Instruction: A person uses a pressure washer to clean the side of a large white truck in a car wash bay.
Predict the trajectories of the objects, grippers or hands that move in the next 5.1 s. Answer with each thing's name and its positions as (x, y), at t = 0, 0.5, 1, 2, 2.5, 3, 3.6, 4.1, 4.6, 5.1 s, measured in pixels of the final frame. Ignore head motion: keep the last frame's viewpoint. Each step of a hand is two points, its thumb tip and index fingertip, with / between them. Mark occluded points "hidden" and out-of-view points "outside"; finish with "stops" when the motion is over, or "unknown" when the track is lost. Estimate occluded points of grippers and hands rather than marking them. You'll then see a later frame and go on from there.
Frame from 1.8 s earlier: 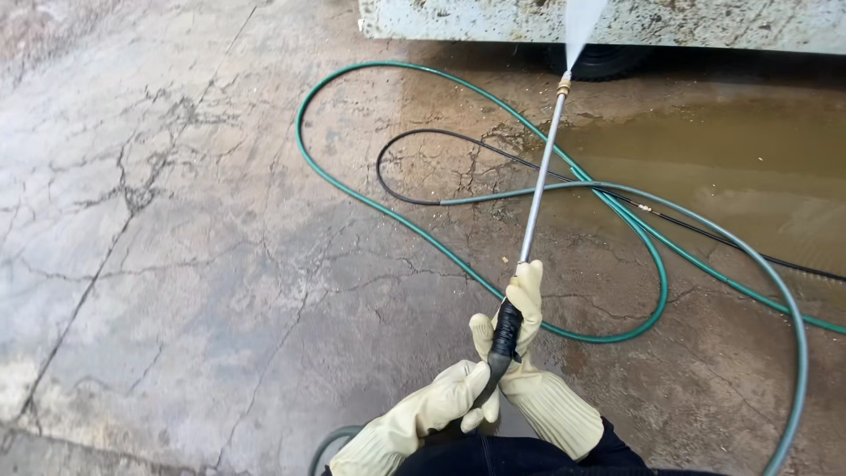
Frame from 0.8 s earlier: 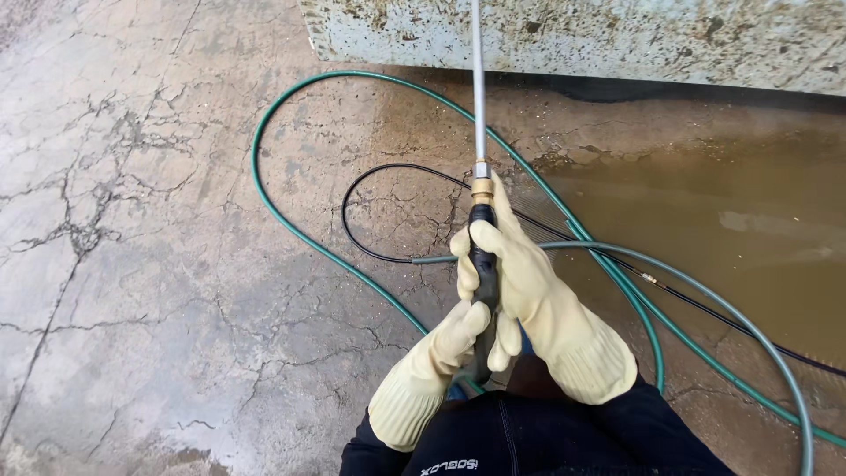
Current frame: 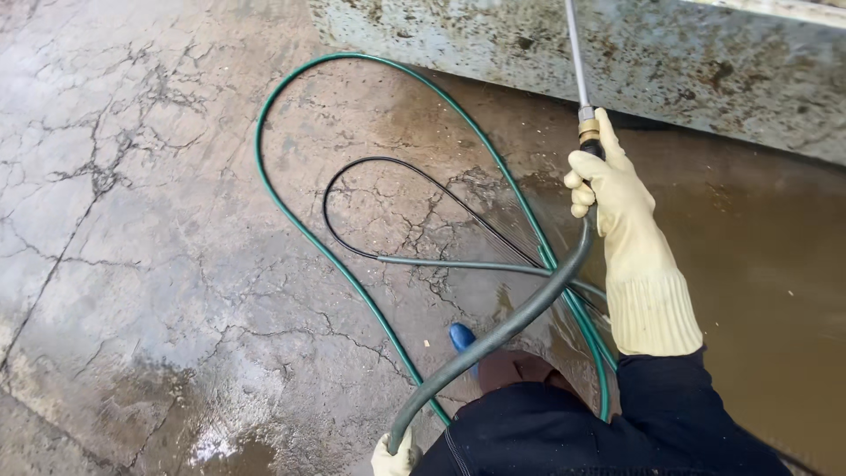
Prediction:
metal pressure washer wand: (587, 119) outside outside outside outside outside outside outside outside outside
grey pressure washer hose: (513, 325) (703, 457) (811, 411) outside outside outside outside outside outside outside
left hand: (413, 430)/(406, 452) (554, 465)/outside (704, 450)/(688, 475) outside unknown
right hand: (574, 168)/(601, 118) outside outside outside outside outside outside outside outside outside

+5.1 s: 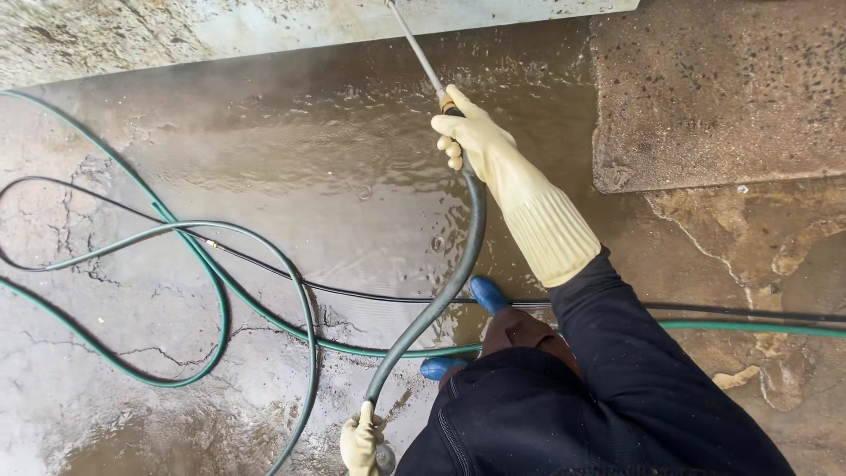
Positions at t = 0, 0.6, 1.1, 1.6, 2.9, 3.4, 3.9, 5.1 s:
metal pressure washer wand: (443, 97) (632, 113) (597, 88) (423, 90) (674, 68) (500, 68) (424, 47) (595, 148)
grey pressure washer hose: (447, 295) (513, 289) (504, 281) (451, 283) (538, 292) (480, 270) (460, 258) (513, 313)
left hand: (370, 415)/(374, 412) (373, 368)/(381, 369) (372, 377)/(383, 392) (368, 417)/(375, 418) (395, 365)/(396, 393) (369, 384)/(374, 408) (369, 388)/(375, 409) (381, 373)/(379, 398)
right hand: (436, 133)/(450, 92) (613, 150)/(642, 112) (584, 132)/(603, 85) (427, 130)/(437, 116) (658, 104)/(689, 60) (476, 58)/(492, 60) (393, 47)/(403, 46) (578, 178)/(600, 140)

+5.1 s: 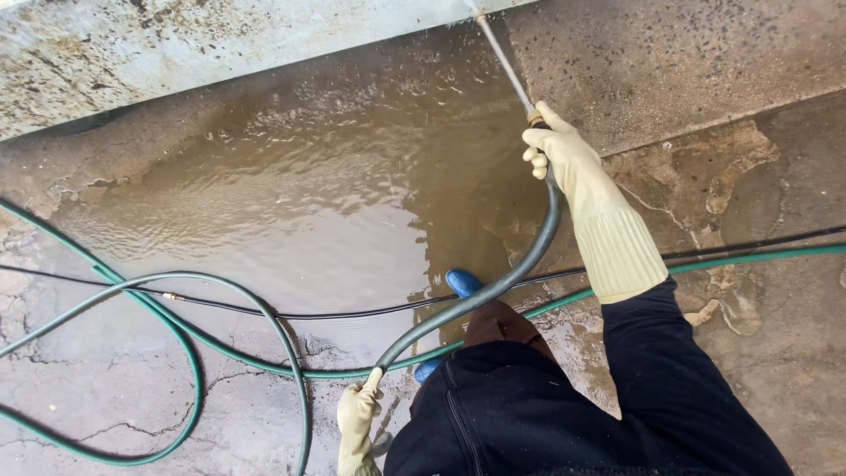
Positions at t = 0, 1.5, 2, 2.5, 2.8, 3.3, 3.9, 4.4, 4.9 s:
metal pressure washer wand: (533, 114) (495, 114) (534, 101) (494, 103) (501, 95) (527, 79) (524, 58) (482, 98) (456, 115)
grey pressure washer hose: (492, 290) (470, 287) (474, 274) (465, 290) (465, 277) (473, 269) (476, 263) (479, 282) (455, 292)
left hand: (377, 377)/(379, 403) (383, 390)/(388, 403) (390, 372)/(398, 392) (391, 414)/(377, 412) (375, 382)/(385, 394) (385, 373)/(395, 383) (393, 372)/(396, 381) (400, 382)/(413, 398) (381, 387)/(390, 420)
right hand: (524, 143)/(535, 107) (496, 146)/(500, 113) (523, 128)/(540, 101) (493, 134)/(498, 101) (497, 125)/(504, 91) (518, 111)/(532, 76) (514, 92)/(531, 56) (485, 133)/(486, 98) (459, 145)/(461, 115)

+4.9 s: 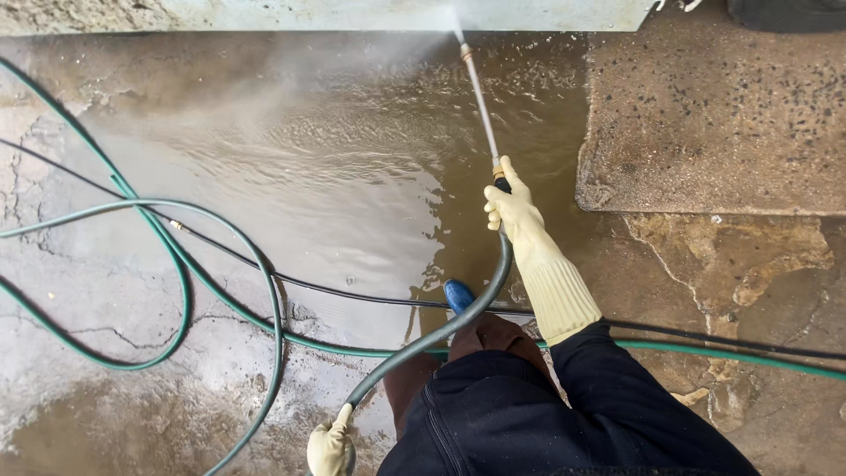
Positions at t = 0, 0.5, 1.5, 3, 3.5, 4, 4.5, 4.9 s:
metal pressure washer wand: (497, 164) (399, 144) (207, 132) (97, 107) (136, 113) (118, 118) (141, 108) (163, 117)
grey pressure washer hose: (447, 329) (392, 320) (293, 292) (262, 264) (273, 271) (274, 271) (286, 271) (285, 277)
left hand: (346, 408)/(347, 441) (290, 416)/(293, 439) (200, 334)/(195, 356) (200, 297)/(188, 320) (184, 314)/(189, 323) (204, 302)/(194, 321) (206, 305)/(198, 323) (190, 313)/(186, 326)
right hand: (491, 201)/(504, 163) (396, 184)/(410, 142) (214, 184)/(229, 137) (176, 195)/(176, 161) (147, 161)/(162, 118) (134, 170)/(145, 121) (144, 154)/(164, 103) (159, 162)/(187, 110)

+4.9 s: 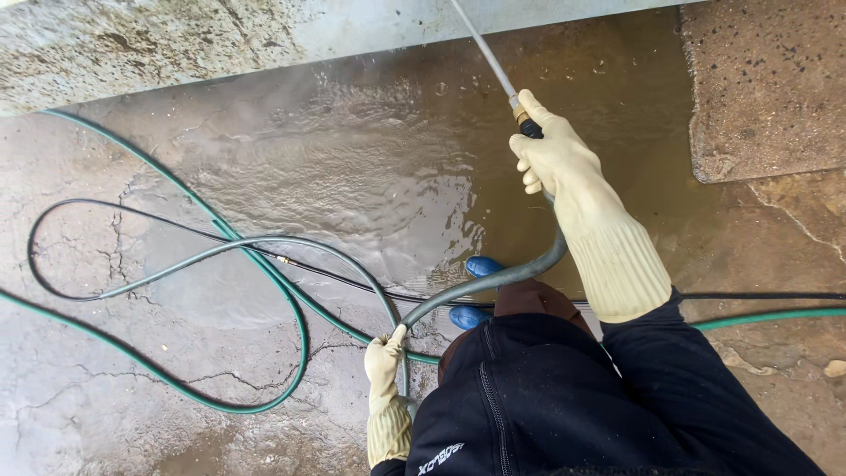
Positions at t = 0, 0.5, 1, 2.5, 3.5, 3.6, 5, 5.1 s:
metal pressure washer wand: (516, 103) (554, 92) (511, 135) (522, 109) outside outside outside outside
grey pressure washer hose: (492, 280) (495, 278) (482, 294) (474, 281) (656, 285) (686, 273) (687, 237) (696, 239)
left hand: (404, 329)/(399, 343) (399, 339)/(397, 357) (379, 356)/(382, 368) (368, 371)/(378, 381) (465, 326)/(458, 338) (479, 324)/(469, 340) (556, 378)/(546, 385) (563, 378)/(554, 389)
right hand: (521, 149)/(525, 96) (546, 148)/(560, 91) (512, 175)/(518, 133) (505, 146)/(529, 109) outside outside outside outside

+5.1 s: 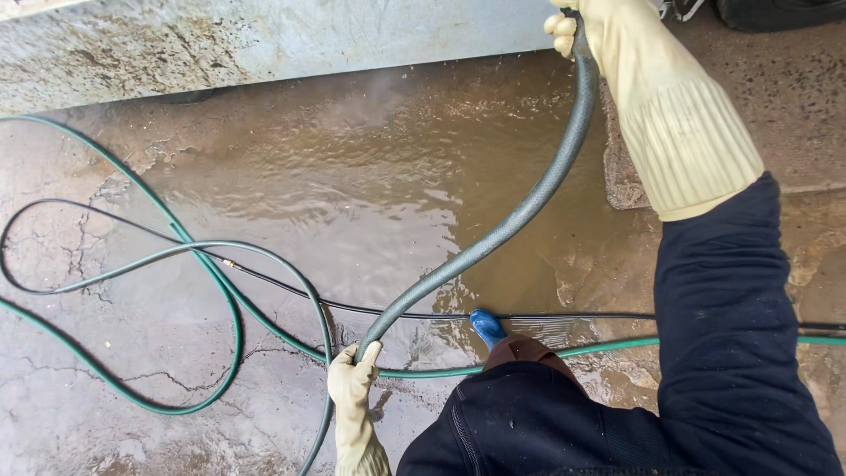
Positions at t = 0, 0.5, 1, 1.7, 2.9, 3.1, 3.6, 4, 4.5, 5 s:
metal pressure washer wand: (571, 11) outside (292, 20) (311, 42) (193, 83) (187, 80) (157, 68) (111, 67) (117, 51) (167, 63)
grey pressure washer hose: (502, 233) (461, 239) (354, 255) (333, 248) (325, 287) (320, 278) (292, 264) (277, 260) (334, 241) (367, 218)
left hand: (378, 349)/(374, 361) (352, 364)/(351, 368) (273, 378)/(283, 375) (237, 356)/(250, 356) (244, 388)/(259, 380) (240, 383)/(256, 376) (227, 384)/(243, 377) (227, 365)/(240, 355) (270, 325)/(280, 335) (295, 284)/(303, 297)
right hand: outside/(567, 5) (500, 27)/outside (293, 55)/(295, 30) (297, 72)/(330, 42) (180, 110)/(208, 78) (174, 108)/(199, 75) (144, 100)/(178, 66) (105, 94)/(130, 61) (123, 81)/(131, 44) (179, 88)/(186, 73)

